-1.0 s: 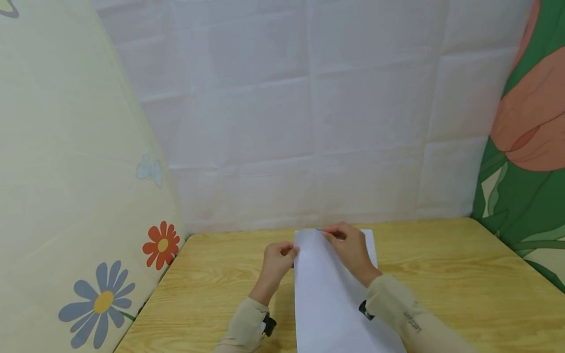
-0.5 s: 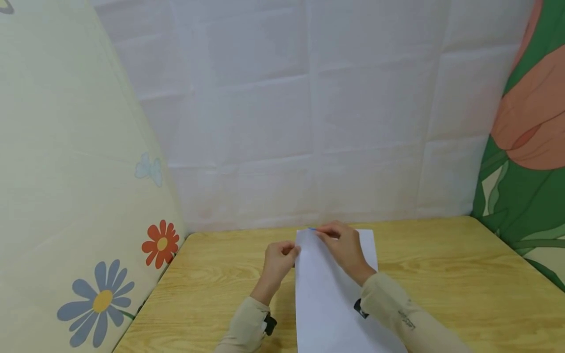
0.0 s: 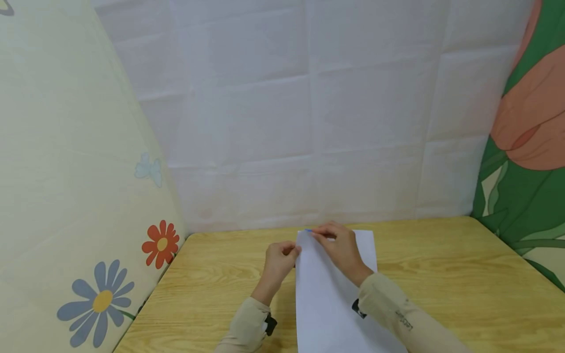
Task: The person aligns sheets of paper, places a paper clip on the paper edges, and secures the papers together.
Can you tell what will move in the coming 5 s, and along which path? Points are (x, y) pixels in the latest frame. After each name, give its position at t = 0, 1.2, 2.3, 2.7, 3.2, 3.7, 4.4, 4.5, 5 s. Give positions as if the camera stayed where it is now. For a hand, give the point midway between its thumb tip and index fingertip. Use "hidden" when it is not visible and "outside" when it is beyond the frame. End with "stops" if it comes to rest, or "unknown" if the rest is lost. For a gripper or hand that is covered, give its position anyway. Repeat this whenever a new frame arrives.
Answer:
blue paper clip: (311, 232) (308, 231) (309, 231) (306, 231) (306, 232) (306, 232) (305, 232) (306, 232) (294, 233)
right hand: (315, 234) (315, 232) (312, 231) (309, 232) (308, 234) (307, 235) (307, 235) (309, 233) (360, 214)

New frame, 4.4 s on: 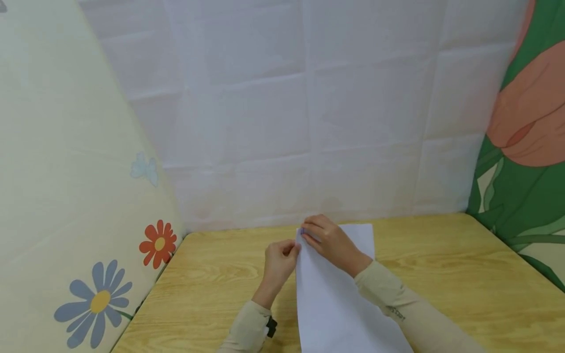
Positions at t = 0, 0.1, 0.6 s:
blue paper clip: (303, 231) (303, 231) (291, 232)
right hand: (305, 234) (307, 233) (358, 213)

